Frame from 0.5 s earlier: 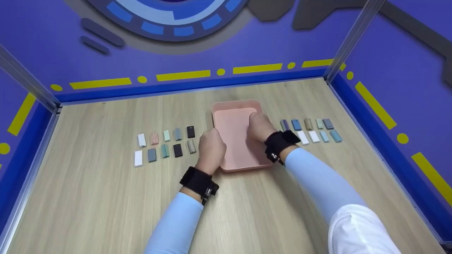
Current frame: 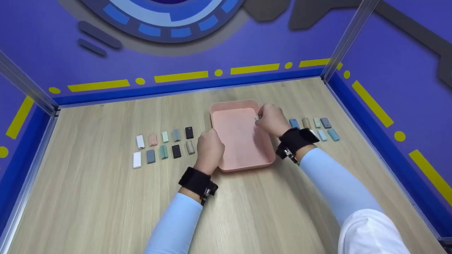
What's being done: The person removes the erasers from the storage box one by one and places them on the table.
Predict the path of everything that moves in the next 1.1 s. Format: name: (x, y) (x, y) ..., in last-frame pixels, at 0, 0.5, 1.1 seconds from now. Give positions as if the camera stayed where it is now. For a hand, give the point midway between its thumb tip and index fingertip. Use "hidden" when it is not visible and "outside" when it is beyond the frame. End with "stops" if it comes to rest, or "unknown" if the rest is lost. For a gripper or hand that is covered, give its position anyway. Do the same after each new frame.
small pale green eraser: (257, 118) (281, 121) (286, 132)
right hand: (263, 124) (285, 125) (292, 136)

